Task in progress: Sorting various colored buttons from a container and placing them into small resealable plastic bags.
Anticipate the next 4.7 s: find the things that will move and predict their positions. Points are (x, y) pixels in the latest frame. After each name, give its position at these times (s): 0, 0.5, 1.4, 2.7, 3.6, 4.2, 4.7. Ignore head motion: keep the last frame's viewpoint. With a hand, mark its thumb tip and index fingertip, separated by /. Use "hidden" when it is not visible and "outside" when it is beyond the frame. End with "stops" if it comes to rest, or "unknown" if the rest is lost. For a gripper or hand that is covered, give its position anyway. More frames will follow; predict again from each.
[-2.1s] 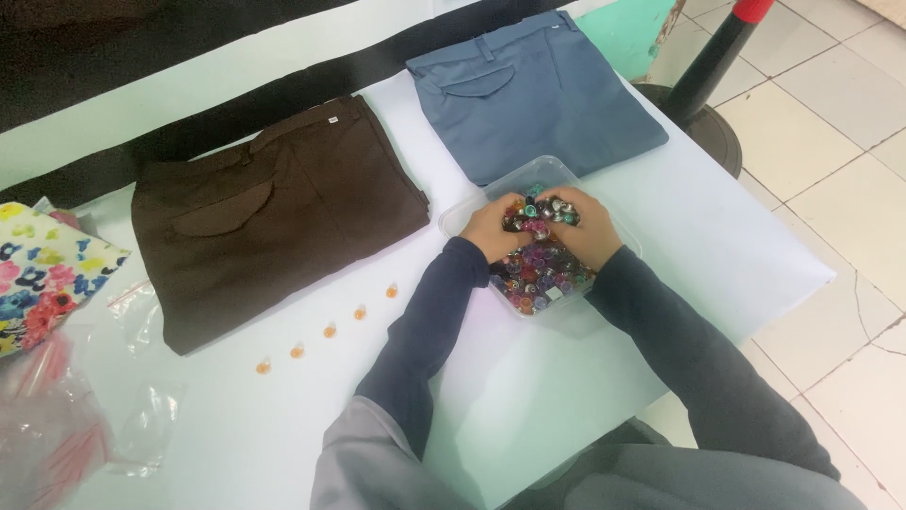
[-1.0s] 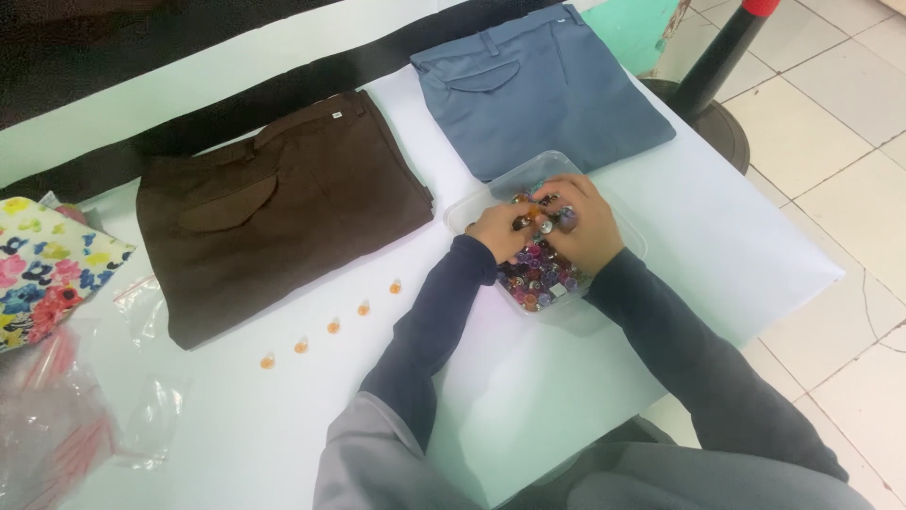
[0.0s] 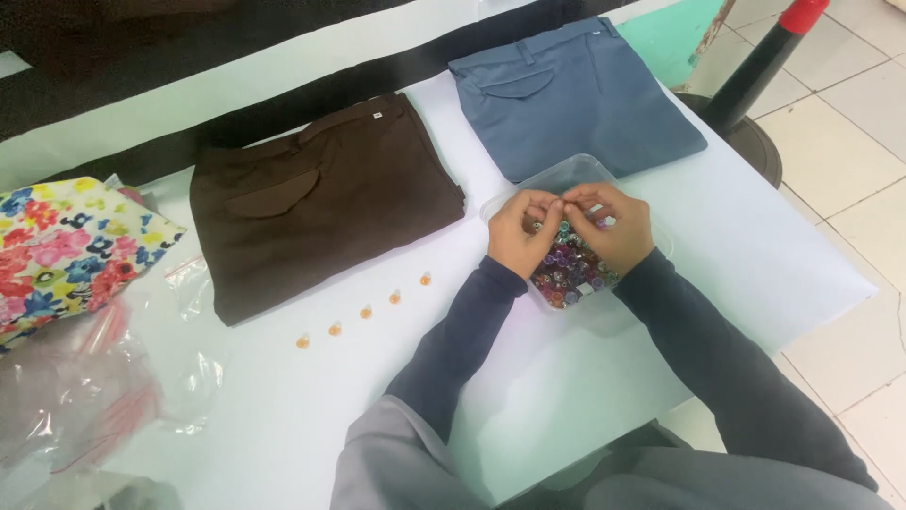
small orange button: (562, 201) (452, 299) (391, 325) stops
left hand: (560, 201)/(558, 203) (451, 300)/(450, 301) (389, 338)/(387, 331) (433, 357)/(428, 348) (562, 250)/(562, 214) (575, 273)/(559, 226) (560, 260)/(558, 230)
right hand: (567, 207)/(567, 197) (452, 307)/(451, 302) (396, 333)/(396, 324) (429, 331)/(431, 316) (567, 254)/(562, 220) (578, 266)/(556, 210) (570, 259)/(569, 222)

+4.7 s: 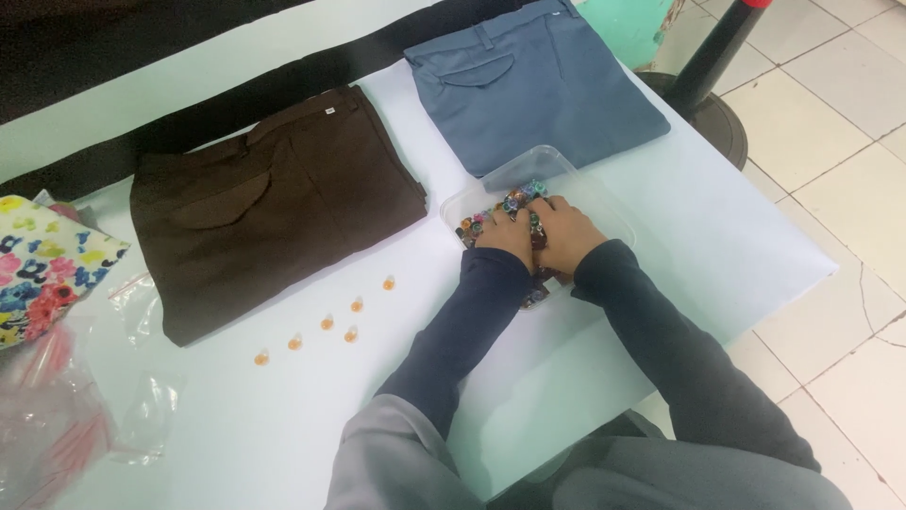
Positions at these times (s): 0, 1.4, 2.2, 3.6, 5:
left hand: (523, 253)/(519, 221) (523, 235)/(518, 204) (528, 216)/(524, 212) (522, 245)/(523, 221) (530, 203)/(533, 198)
right hand: (531, 251)/(529, 213) (526, 202)/(527, 198) (529, 197)/(529, 194) (537, 196)/(529, 210) (543, 202)/(534, 197)

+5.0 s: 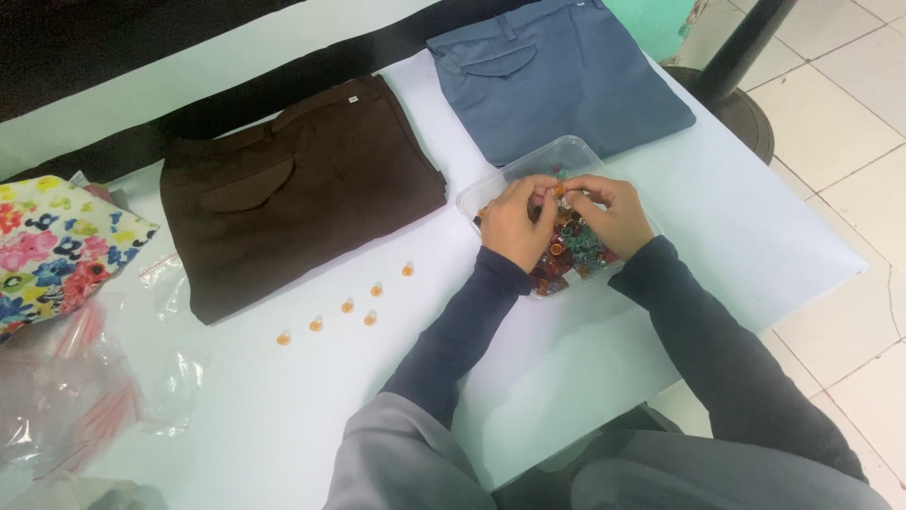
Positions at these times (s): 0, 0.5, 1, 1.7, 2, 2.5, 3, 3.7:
small orange button: (558, 188) (559, 189) (464, 236) hidden hidden hidden (326, 344) (320, 346)
left hand: (551, 193)/(553, 188) (561, 201)/(564, 187) (476, 239)/(471, 231) (338, 354)/(338, 348) (338, 350)/(344, 341) (340, 348)/(344, 337) (338, 352)/(331, 334) (240, 447)/(223, 437)
right hand: (564, 192)/(554, 187) (564, 184)/(557, 196) (475, 233)/(471, 233) (370, 343)/(365, 331) (373, 339)/(369, 322) (373, 347)/(367, 333) (373, 358)/(365, 344) (284, 430)/(261, 422)

